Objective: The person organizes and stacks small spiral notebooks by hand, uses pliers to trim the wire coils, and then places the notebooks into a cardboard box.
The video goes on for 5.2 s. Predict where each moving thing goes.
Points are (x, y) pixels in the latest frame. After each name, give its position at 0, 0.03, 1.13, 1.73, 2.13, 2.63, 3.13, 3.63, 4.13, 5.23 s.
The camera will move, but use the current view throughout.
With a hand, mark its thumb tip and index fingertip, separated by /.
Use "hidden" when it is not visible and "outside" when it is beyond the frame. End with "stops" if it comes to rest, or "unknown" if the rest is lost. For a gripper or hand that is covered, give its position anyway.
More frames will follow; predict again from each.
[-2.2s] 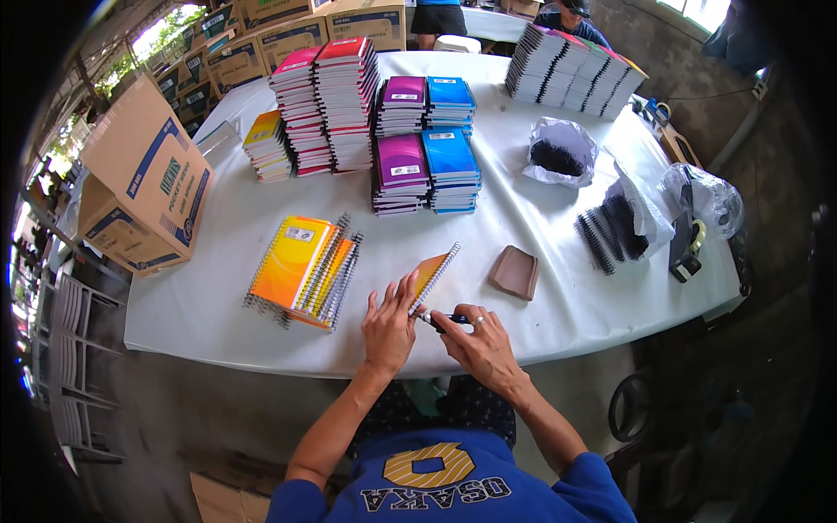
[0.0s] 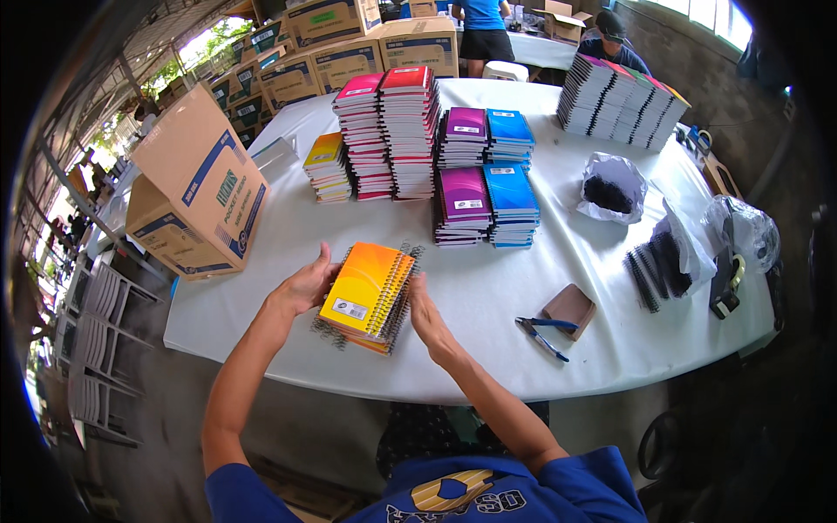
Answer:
yellow-orange spiral notebook: (365, 286) (363, 287) (378, 310) (367, 315) (363, 319) (382, 313) (370, 306) (362, 311) (348, 306) (352, 306)
stack of yellow-orange spiral notebooks: (371, 303) (370, 304) (396, 325) (385, 330) (381, 334) (401, 328) (389, 322) (390, 329) (379, 325) (380, 324)
left hand: (327, 249)/(358, 276) (325, 250)/(355, 277) (306, 243)/(305, 232) (374, 393)/(373, 370) (381, 393)/(378, 376) (295, 299)/(296, 282) (384, 251)/(379, 268) (426, 325)/(422, 301) (380, 250)/(369, 284) (384, 246)/(377, 271)
right hand: (406, 284)/(405, 283) (409, 286)/(405, 286) (475, 277)/(465, 266) (431, 276)/(426, 313) (417, 293)/(426, 323) (433, 372)/(434, 368) (402, 358)/(415, 354) (529, 340)/(527, 321) (425, 363)/(424, 354) (446, 368)/(438, 355)

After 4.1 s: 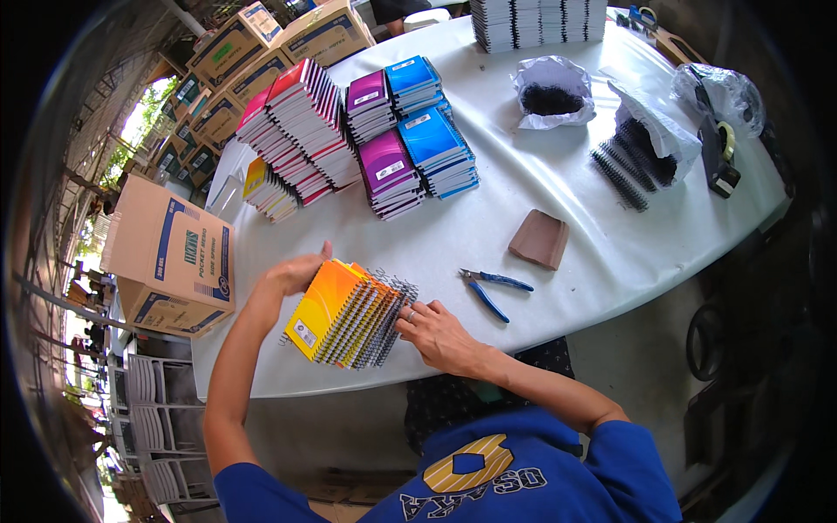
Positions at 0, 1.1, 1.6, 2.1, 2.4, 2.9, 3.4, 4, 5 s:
blue-handled cutting pliers: (488, 288) (488, 288) (488, 288) (462, 291) (465, 292) (384, 296) (381, 293) (393, 286) (408, 292)
left hand: (331, 243)/(340, 277) (331, 239)/(341, 262) (334, 254)/(346, 276) (376, 300)/(378, 270) (378, 299)/(379, 272) (379, 275)/(400, 238) (376, 276)/(399, 237) (381, 273)/(401, 236) (395, 279)/(419, 246)
right hand: (407, 338)/(402, 330) (433, 336)/(422, 325) (430, 326)/(420, 308) (464, 329)/(461, 304) (466, 311)/(465, 285) (399, 286)/(373, 340) (395, 289)/(375, 342) (406, 283)/(386, 331) (417, 284)/(393, 331)

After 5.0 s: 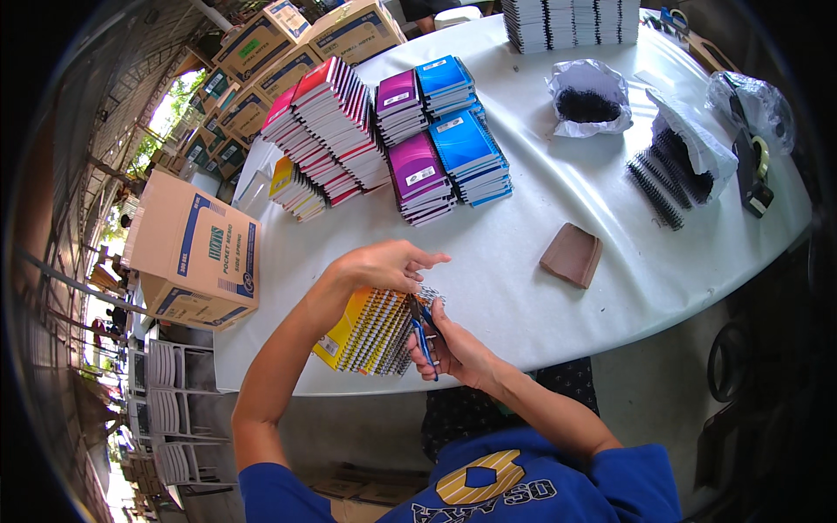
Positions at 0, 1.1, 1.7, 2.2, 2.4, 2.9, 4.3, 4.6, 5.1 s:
yellow-orange spiral notebook: (344, 326) (341, 331) (341, 305) (339, 303) (338, 302) (337, 301) (335, 307) stops
blue-handled cutting pliers: (424, 332) (430, 331) (434, 333) (436, 330) (440, 338) (442, 339) (447, 345) (449, 337) (447, 347)
left hand: (417, 292)/(442, 258) (424, 299)/(456, 266) (427, 302)/(458, 271) (423, 300)/(456, 268) (423, 297)/(459, 268) (424, 290)/(455, 274) (432, 301)/(463, 266) (438, 301)/(466, 264) (434, 305)/(467, 273)
right hand: (439, 299)/(413, 346) (446, 304)/(423, 350) (446, 310)/(429, 358) (447, 308)/(430, 353) (453, 309)/(430, 354) (452, 308)/(433, 354) (457, 313)/(434, 357) (459, 311)/(440, 351) (456, 311)/(433, 357)

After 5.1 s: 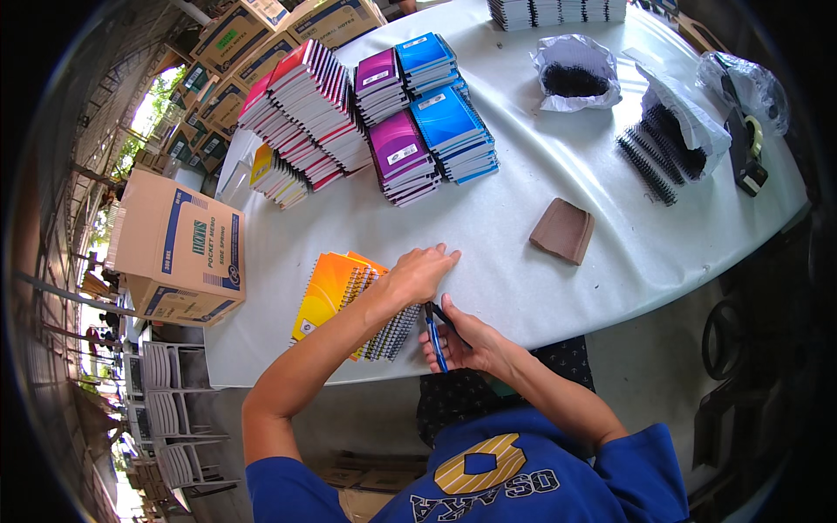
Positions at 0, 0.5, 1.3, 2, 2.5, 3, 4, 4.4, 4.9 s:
yellow-orange spiral notebook: (323, 294) (326, 296) (332, 303) (332, 303) (332, 303) (333, 306) (312, 280) (325, 270) (325, 269)
stack of yellow-orange spiral notebooks: (364, 309) (361, 309) (367, 309) (367, 309) (367, 309) (367, 312) (344, 301) (359, 294) (360, 294)
blue-handled cutting pliers: (437, 329) (492, 278) (514, 276) (514, 276) (514, 276) (514, 276) (393, 262) (357, 266) (351, 274)
left hand: (423, 286)/(455, 252) (432, 283)/(456, 251) (298, 321)/(277, 279) (322, 404)/(297, 390) (391, 378)/(331, 368) (398, 365)/(343, 357) (334, 288)/(318, 262) (353, 279)/(346, 258) (355, 280)/(347, 258)
right hand: (445, 292)/(423, 340) (476, 287)/(506, 289) (475, 304)/(456, 288) (569, 64)/(563, 52) (490, 271)/(477, 264) (533, 232)/(542, 221) (423, 274)/(393, 234) (381, 240)/(348, 251) (376, 249)/(348, 260)

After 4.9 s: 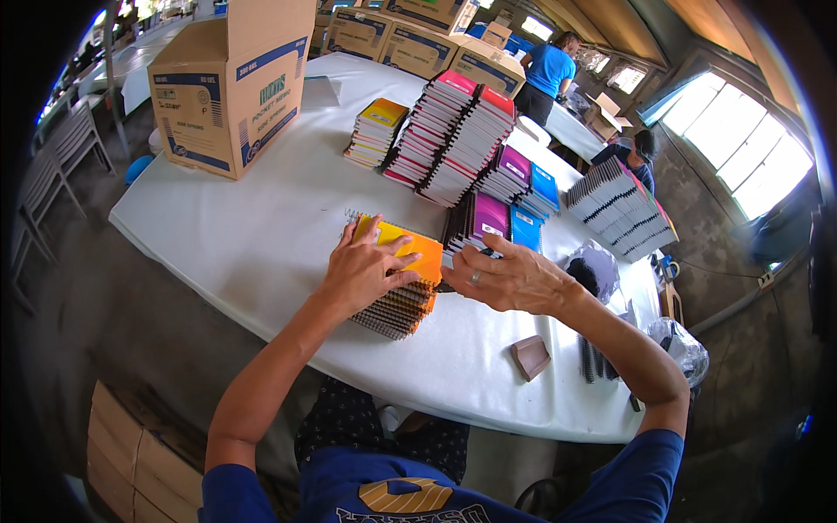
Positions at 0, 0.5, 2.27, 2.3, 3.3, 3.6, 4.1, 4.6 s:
blue-handled cutting pliers: (455, 281) (451, 288) (442, 306) (441, 307) (434, 315) (436, 318) (430, 321) (423, 323)
left hand: (417, 280)/(412, 257) (415, 286)/(412, 258) (410, 303)/(420, 251) (410, 303)/(420, 250) (404, 316)/(423, 249) (400, 314)/(420, 249) unknown
right hand: (475, 280)/(456, 269) (470, 300)/(480, 279) (466, 310)/(457, 300) (465, 312)/(457, 301) (463, 313)/(446, 304) (472, 332)/(468, 314) (457, 330)/(455, 320) (450, 319)/(433, 311)

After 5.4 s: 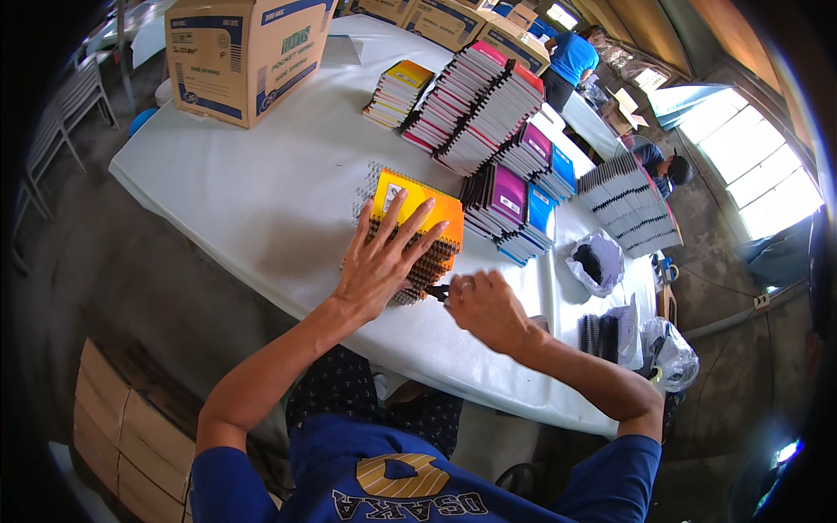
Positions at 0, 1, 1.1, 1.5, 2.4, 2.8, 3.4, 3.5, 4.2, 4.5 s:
blue-handled cutting pliers: (441, 293) (434, 297) (435, 298) (426, 304) (421, 303) (424, 305) (415, 305) (415, 305) (412, 304) hidden
right hand: (467, 307)/(466, 293) (463, 301)/(444, 289) (460, 305)/(446, 291) (457, 304)/(446, 288) (450, 308)/(427, 295) (451, 322)/(450, 310) (439, 311)/(425, 298) (436, 311)/(426, 299) (427, 319)/(428, 311) (442, 329)/(446, 319)

